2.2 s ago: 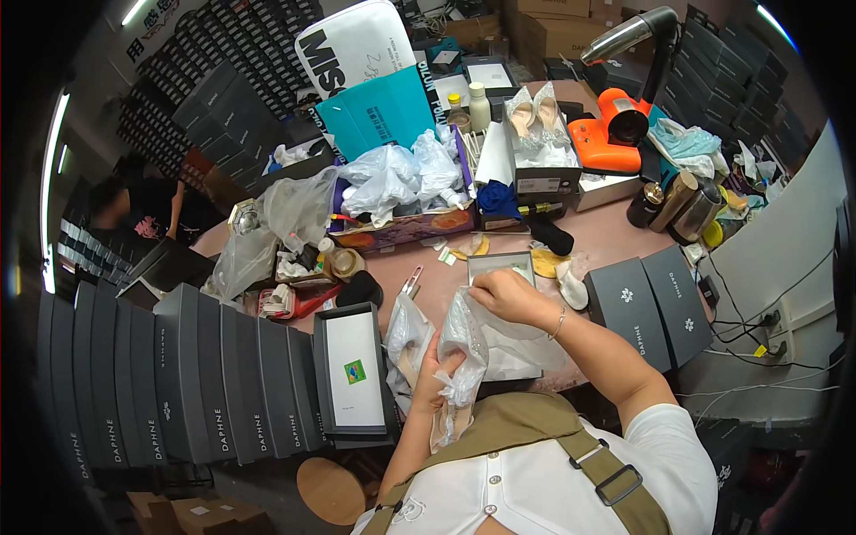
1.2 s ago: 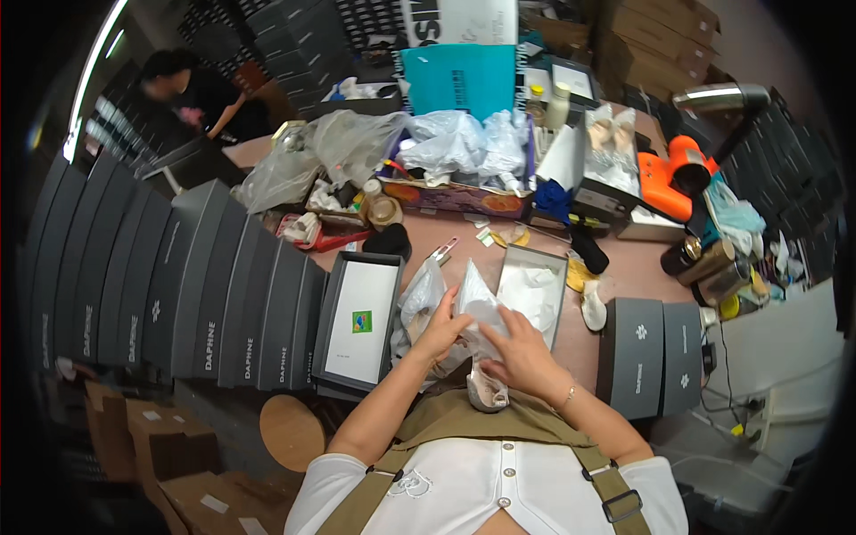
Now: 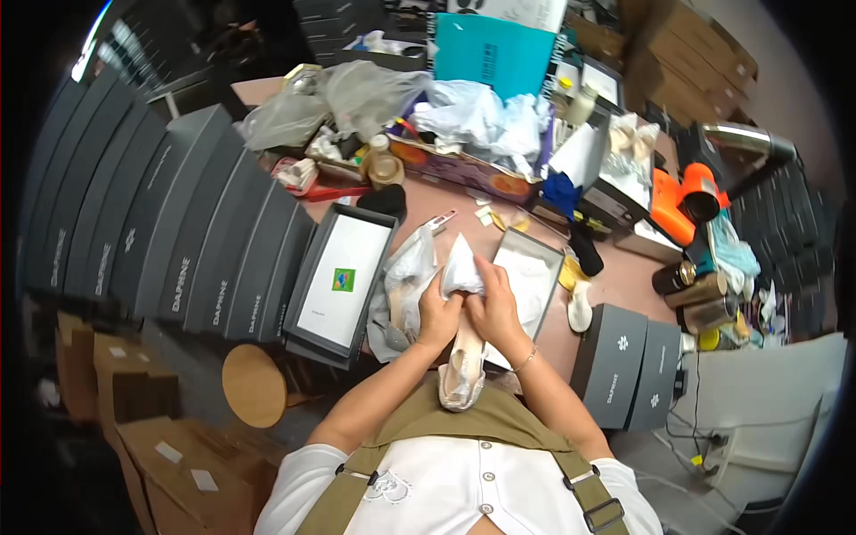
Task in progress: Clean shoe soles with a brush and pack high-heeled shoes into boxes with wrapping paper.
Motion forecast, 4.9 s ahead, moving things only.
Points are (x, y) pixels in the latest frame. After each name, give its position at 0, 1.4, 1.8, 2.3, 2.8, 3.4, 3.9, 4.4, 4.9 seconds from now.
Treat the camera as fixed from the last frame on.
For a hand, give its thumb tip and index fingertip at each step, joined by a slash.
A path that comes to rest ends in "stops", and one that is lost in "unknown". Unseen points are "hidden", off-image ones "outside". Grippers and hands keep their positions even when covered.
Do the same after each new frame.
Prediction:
silver glitter high-heeled shoe: (463, 325) (540, 264) (521, 283) (516, 275) (597, 317) (581, 319) stops
silver glitter high-heeled shoe: (408, 288) (464, 258) (473, 292) (487, 282) (471, 286) (515, 325) (604, 330) (555, 292) (550, 347)
white wrapping bag: (528, 284) (528, 284) (528, 284) (528, 284) (528, 284) (528, 284) (507, 302) (543, 229) (554, 280)
left hand: (459, 293)/(456, 266) (451, 294)/(459, 285) (462, 305)/(479, 292) (477, 265)/(493, 270) (461, 256)/(481, 264) (513, 337)/(516, 329) (521, 265)/(512, 268) (497, 270)/(499, 234) (531, 319)/(544, 308)
right hand: (476, 295)/(481, 258) (527, 298)/(523, 292) (511, 308)/(507, 308) (529, 266)/(511, 286) (591, 341)/(592, 325) (513, 394)/(502, 343) (592, 378)/(583, 351) (568, 334)/(557, 300) (558, 388)/(531, 349)

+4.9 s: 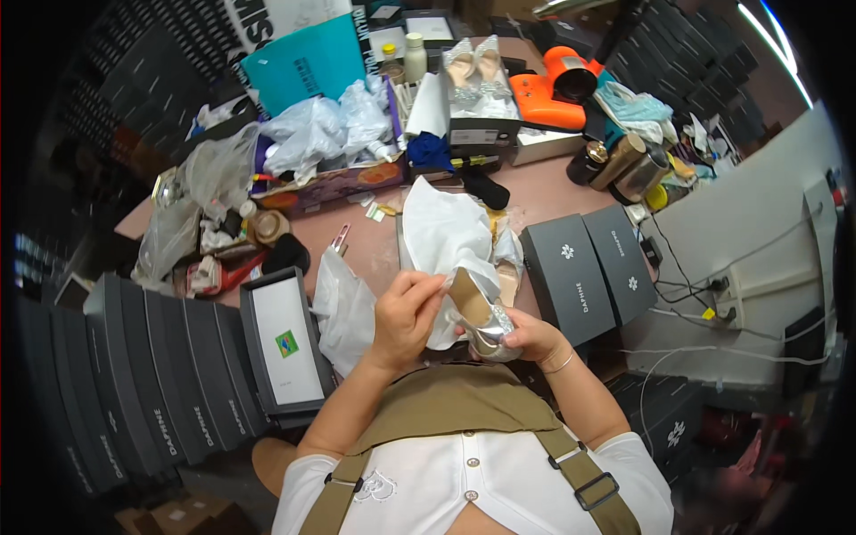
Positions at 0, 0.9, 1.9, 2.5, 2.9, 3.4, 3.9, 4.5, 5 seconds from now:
silver glitter high-heeled shoe: (475, 305) (432, 305) (412, 319) (358, 278) (355, 274) (334, 338) (328, 324) (373, 311) (360, 297)
white wrapping bag: (445, 241) (381, 327) (372, 357) (395, 344) stops
worn gray-yellow cleaning pad: (389, 205) (389, 205) (389, 205) (395, 208) (400, 246) (408, 195) (382, 202) stops
cream-yellow cleaning pad: hidden hidden hidden hidden hidden hidden hidden (497, 233) (403, 320)
left hand: (439, 292)/(444, 276) (355, 324)/(354, 317) (393, 327)/(408, 290) (352, 270)/(367, 262) (367, 270)/(367, 257) (333, 331)/(336, 317) (329, 312)/(330, 303) (380, 304)/(378, 292) (360, 292)/(380, 281)
right hand: (505, 338)/(464, 314) (486, 320)/(450, 322) (439, 310)/(423, 322) (395, 211)/(394, 199) (416, 238)/(403, 226) (402, 201)/(410, 173) (473, 273)/(470, 272) (493, 224)/(494, 216) (382, 295)/(375, 274)

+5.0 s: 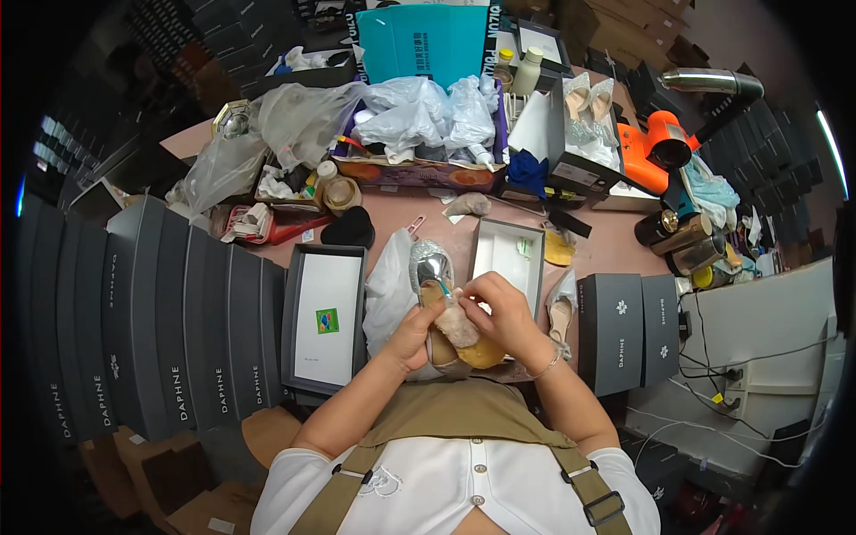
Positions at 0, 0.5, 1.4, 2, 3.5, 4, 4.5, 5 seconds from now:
silver glitter high-heeled shoe: (436, 301) (420, 312) (401, 299) (400, 314) (431, 311) (429, 322) (429, 319) (424, 313)
cream-yellow cleaning pad: (468, 334) (474, 306) (475, 284) (356, 175) (456, 352) (451, 370) (430, 372) (421, 326)
left hand: (441, 297)/(459, 290) (380, 294)/(426, 284) (357, 280)/(407, 276) (366, 311)/(414, 307) (412, 301)/(442, 303) (408, 308)/(440, 306) (378, 316)/(442, 308) (384, 310)/(437, 298)
right hand: (466, 308)/(465, 285) (470, 305)/(470, 285) (464, 283)/(458, 269) (345, 180)/(326, 162) (463, 357)/(449, 342) (465, 376)/(455, 365) (451, 372)/(438, 365) (441, 350)/(429, 338)

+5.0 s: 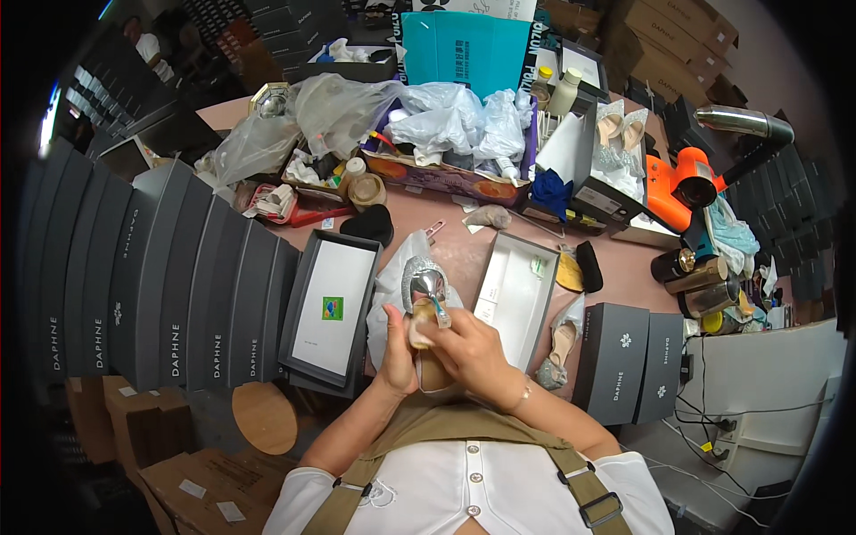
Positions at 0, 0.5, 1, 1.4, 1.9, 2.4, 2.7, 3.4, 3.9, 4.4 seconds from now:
silver glitter high-heeled shoe: (428, 314) (421, 313) (474, 329) (495, 337) (549, 346) (501, 395) (483, 430) (492, 394) hidden hidden
white wrapping bag: (388, 321) (388, 321) (388, 321) (388, 321) (388, 321) (431, 332) (438, 330) (442, 327) (509, 324) (518, 308)
cream-yellow cleaning pad: (424, 328) (484, 370) (522, 354) (548, 259) (548, 240) stops
left hand: (389, 306)/(443, 302) (380, 284)/(424, 291) (442, 307)/(484, 310) (513, 366)/(507, 356) (430, 351)/(432, 323) (409, 339)/(417, 333) (432, 337)/(439, 330) (449, 359)/(464, 339) (481, 426)/(506, 416) (510, 432)/(526, 406)
right hand: (439, 354)/(429, 339) (497, 379)/(488, 363) (545, 366)/(540, 353) (565, 274)/(571, 250) (566, 409)/(540, 369) (537, 450)/(495, 422) (520, 477)/(485, 444) (532, 414)/(481, 401) (510, 351)/(496, 327) (504, 339)/(504, 315)

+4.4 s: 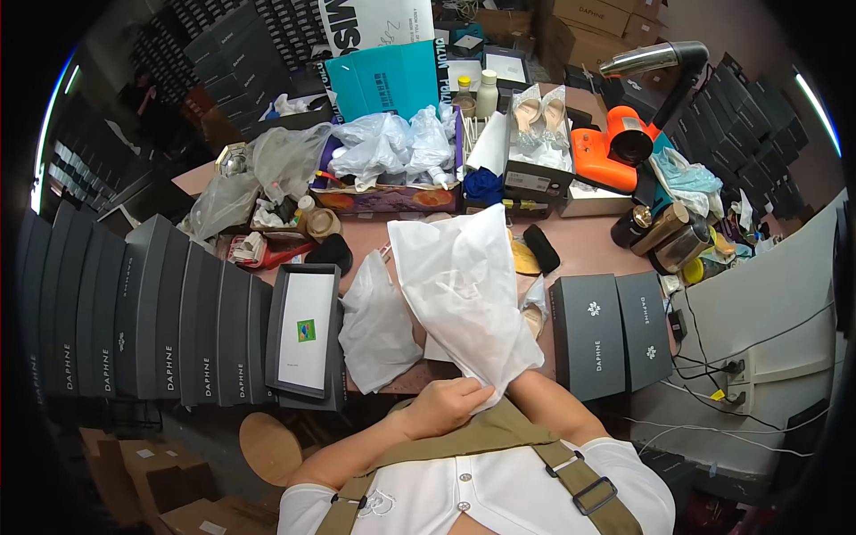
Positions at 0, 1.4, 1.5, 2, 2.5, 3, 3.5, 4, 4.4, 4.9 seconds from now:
silver glitter high-heeled shoe: (532, 309) (532, 309) (532, 309) (532, 309) (532, 309) (531, 327) (518, 378) (465, 376) (466, 323) hidden
white wrapping bag: (464, 297) (460, 300) (456, 298) (450, 316) (430, 303) (430, 303) (430, 303) (430, 303) (430, 303) hidden
white wrapping bag: (376, 325) (376, 325) (376, 325) (376, 325) (376, 325) (376, 325) (375, 325) (374, 332) (397, 305) (465, 280)
white foam divider strip: hidden (417, 248) (413, 260) (467, 293) (450, 283) (456, 298) (456, 298) (456, 298) (456, 298) hidden
left hand: (480, 416)/(490, 387) (407, 252)/(400, 256) (400, 251)/(396, 255) (457, 296)/(457, 282) (386, 325)/(371, 302) (375, 390)/(373, 382) (360, 350)/(358, 343) (351, 324)/(350, 312) (385, 296)/(386, 286) (493, 385)/(513, 377)
right hand: (454, 327)/(451, 305) (448, 334)/(454, 321) (447, 341)/(457, 320) (466, 331)/(464, 316) (453, 336)/(450, 318) (510, 377)/(531, 334) (559, 383)/(525, 374) (520, 360)/(489, 365) (529, 317)/(488, 325) (512, 318)/(486, 301)

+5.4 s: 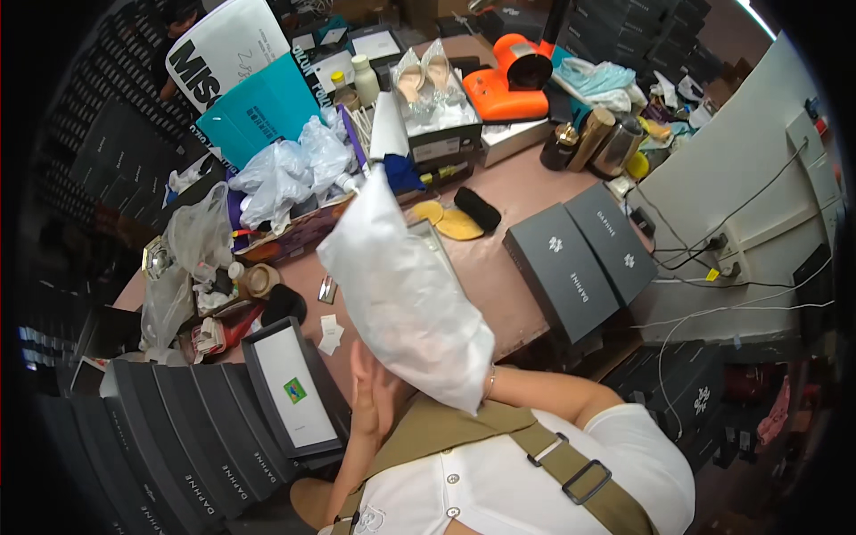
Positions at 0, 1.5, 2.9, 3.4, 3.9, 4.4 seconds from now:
gray shoebox lid: (293, 389) (293, 389) (293, 389) (293, 389) (270, 354) (399, 309)
left hand: (357, 372)/(365, 340) (432, 316)/(430, 308) (442, 323)/(438, 322) (433, 329)/(432, 314) (286, 388)/(294, 404) (371, 329)/(372, 323)
right hand: (402, 362)/(385, 338) (426, 295)/(419, 261) (432, 277)/(427, 272) (427, 287)/(422, 280) (449, 348)/(453, 333) (428, 306)/(435, 295)

